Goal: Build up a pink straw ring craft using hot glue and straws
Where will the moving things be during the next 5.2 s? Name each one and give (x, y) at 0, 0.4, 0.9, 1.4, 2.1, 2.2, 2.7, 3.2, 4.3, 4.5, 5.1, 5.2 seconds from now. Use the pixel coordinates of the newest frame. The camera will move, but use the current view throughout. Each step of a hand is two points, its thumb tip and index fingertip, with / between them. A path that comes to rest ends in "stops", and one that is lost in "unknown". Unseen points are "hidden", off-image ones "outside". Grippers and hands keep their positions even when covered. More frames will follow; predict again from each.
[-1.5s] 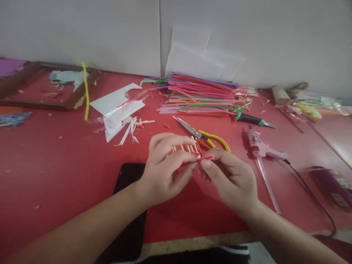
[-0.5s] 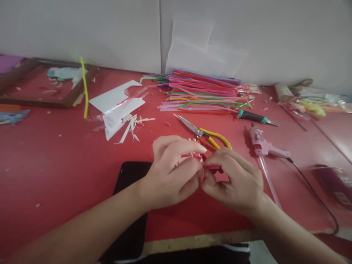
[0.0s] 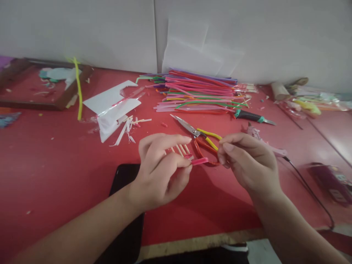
pink ring craft with white base and wooden sticks: (177, 158) (180, 162) (174, 166) (179, 164) (192, 144) (192, 145) (185, 138) (177, 128) (173, 128) (177, 131) stops
pink hot glue gun: (260, 141) (260, 141) (260, 141) (260, 141) (260, 141) (260, 141) (260, 141) (260, 141) (235, 162) (234, 166) (238, 172) (240, 171)
left hand: (185, 163)/(188, 170) (196, 179)/(197, 184) (200, 190)/(204, 194) (202, 194)/(206, 202) (179, 166)/(192, 140) (182, 163)/(190, 132) (187, 151)/(180, 122) (178, 141)/(170, 118) (178, 147)/(164, 116) (183, 151)/(166, 113) stops
right hand: (222, 145)/(220, 144) (215, 135)/(224, 149) (163, 117)/(158, 119) (193, 163)/(193, 164) (212, 144)/(209, 146) (212, 145)/(208, 145) (218, 142)/(220, 135) (277, 149)/(271, 134) (227, 163)/(216, 161) (226, 171)/(219, 163) (240, 171)/(222, 161) (242, 172)/(223, 161)

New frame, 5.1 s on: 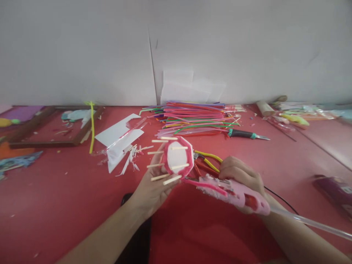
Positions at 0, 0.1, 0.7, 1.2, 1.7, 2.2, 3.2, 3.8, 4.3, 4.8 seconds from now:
pink ring craft with white base and wooden sticks: (178, 158) (178, 158) (180, 158) (180, 159) (179, 156) (179, 157) (182, 160) (192, 170) (195, 175) (199, 181)
pink hot glue gun: (234, 194) (236, 193) (240, 189) (244, 184) (235, 151) stops
left hand: (182, 176)/(167, 143) (182, 176)/(167, 143) (183, 177)/(168, 143) (183, 177)/(169, 141) (180, 169)/(169, 145) (183, 169)/(169, 147) (187, 171)/(175, 148) (194, 187)/(189, 160) (192, 195)/(186, 160) (199, 202)/(197, 163)
right hand: (234, 193)/(220, 183) (236, 194)/(221, 183) (232, 186)/(227, 181) (232, 187)/(229, 180) (247, 160)/(235, 149) (221, 166)/(219, 157) (219, 171)/(216, 171) (221, 168)/(220, 172) (220, 172)/(220, 174) (220, 178)/(224, 181)

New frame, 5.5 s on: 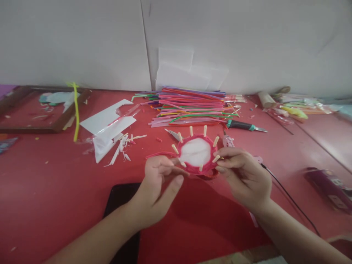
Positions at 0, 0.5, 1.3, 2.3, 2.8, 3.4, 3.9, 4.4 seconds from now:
pink ring craft with white base and wooden sticks: (196, 153) (192, 157) (184, 172) (178, 165) (177, 165) (174, 164) (168, 154) (170, 156)
pink hot glue gun: (230, 144) (230, 144) (230, 144) (230, 144) (230, 144) (248, 138) (251, 188) (237, 188)
left hand: (180, 177)/(174, 168) (187, 183)/(180, 166) (193, 199)/(163, 143) (188, 183)/(157, 146) (186, 183)/(151, 143) (184, 183)/(158, 128) (175, 172)/(146, 134) (180, 178)/(147, 133)
right hand: (218, 165)/(218, 168) (213, 169)/(214, 174) (207, 177)/(208, 181) (208, 199)/(207, 205) (229, 168)/(225, 170) (246, 151)/(246, 143) (236, 197)/(225, 185) (230, 199)/(222, 194)

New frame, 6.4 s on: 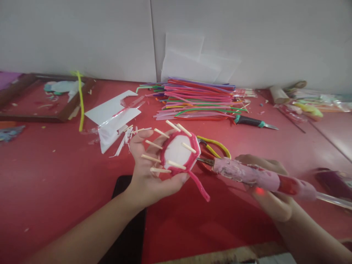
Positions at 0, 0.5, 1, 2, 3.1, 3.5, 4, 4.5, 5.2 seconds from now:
pink ring craft with white base and wooden sticks: (179, 153) (180, 153) (179, 152) (180, 152) (189, 164) (191, 167) (196, 182) (200, 181) (204, 183)
left hand: (190, 174)/(159, 128) (189, 175)/(158, 129) (188, 174)/(156, 131) (190, 169)/(163, 140) (201, 184)/(171, 143) (200, 195)/(175, 147) (200, 219)/(187, 148) (199, 223)/(183, 140) (198, 220)/(185, 143)

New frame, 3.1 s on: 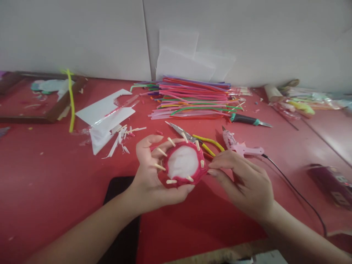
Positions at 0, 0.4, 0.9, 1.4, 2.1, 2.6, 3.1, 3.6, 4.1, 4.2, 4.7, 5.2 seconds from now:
pink ring craft with white base and wooden sticks: (183, 164) (185, 167) (190, 183) (194, 182) (198, 183) (206, 155) (216, 142) (214, 142) (201, 153) (201, 152) (199, 155) (207, 147)
left hand: (196, 185)/(165, 143) (195, 195)/(169, 146) (195, 220)/(181, 148) (193, 225)/(176, 139) (193, 221)/(179, 142) (180, 162)/(176, 152) (173, 154)/(176, 153) (161, 140)/(160, 141) (182, 159)/(177, 149) (183, 160)/(177, 150) (182, 163)/(171, 152) (178, 159)/(173, 151)
right hand: (211, 168)/(210, 172) (208, 172)/(209, 174) (213, 196)/(206, 189) (219, 195)/(217, 188) (224, 195)/(221, 192) (221, 175)/(221, 173) (240, 152)/(239, 149) (238, 152)/(237, 147) (224, 161)/(223, 157) (222, 162)/(221, 157) (216, 167)/(216, 163) (225, 159)/(225, 155)

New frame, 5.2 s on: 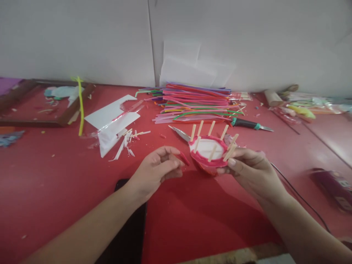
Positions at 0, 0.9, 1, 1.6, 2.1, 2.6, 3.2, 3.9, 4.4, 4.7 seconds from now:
pink ring craft with white base and wooden sticks: (210, 150) (211, 146) (210, 147) (207, 151) (204, 162) (201, 163) (200, 157) (193, 162) stops
left hand: (182, 161)/(177, 154) (143, 126)/(135, 146) (157, 135)/(144, 154) (133, 120)/(130, 140) (155, 129)/(154, 149) (141, 133)/(135, 137) (192, 178)/(177, 135) (204, 191)/(190, 144) (200, 192)/(189, 147) (199, 189)/(187, 145)
right hand: (227, 161)/(227, 158) (231, 156)/(228, 152) (231, 156)/(228, 152) (228, 160)/(225, 158) (226, 173)/(225, 170) (221, 176)/(222, 172) (215, 173)/(214, 170) (205, 184)/(199, 176) (207, 186)/(196, 181) (209, 181)/(197, 179)

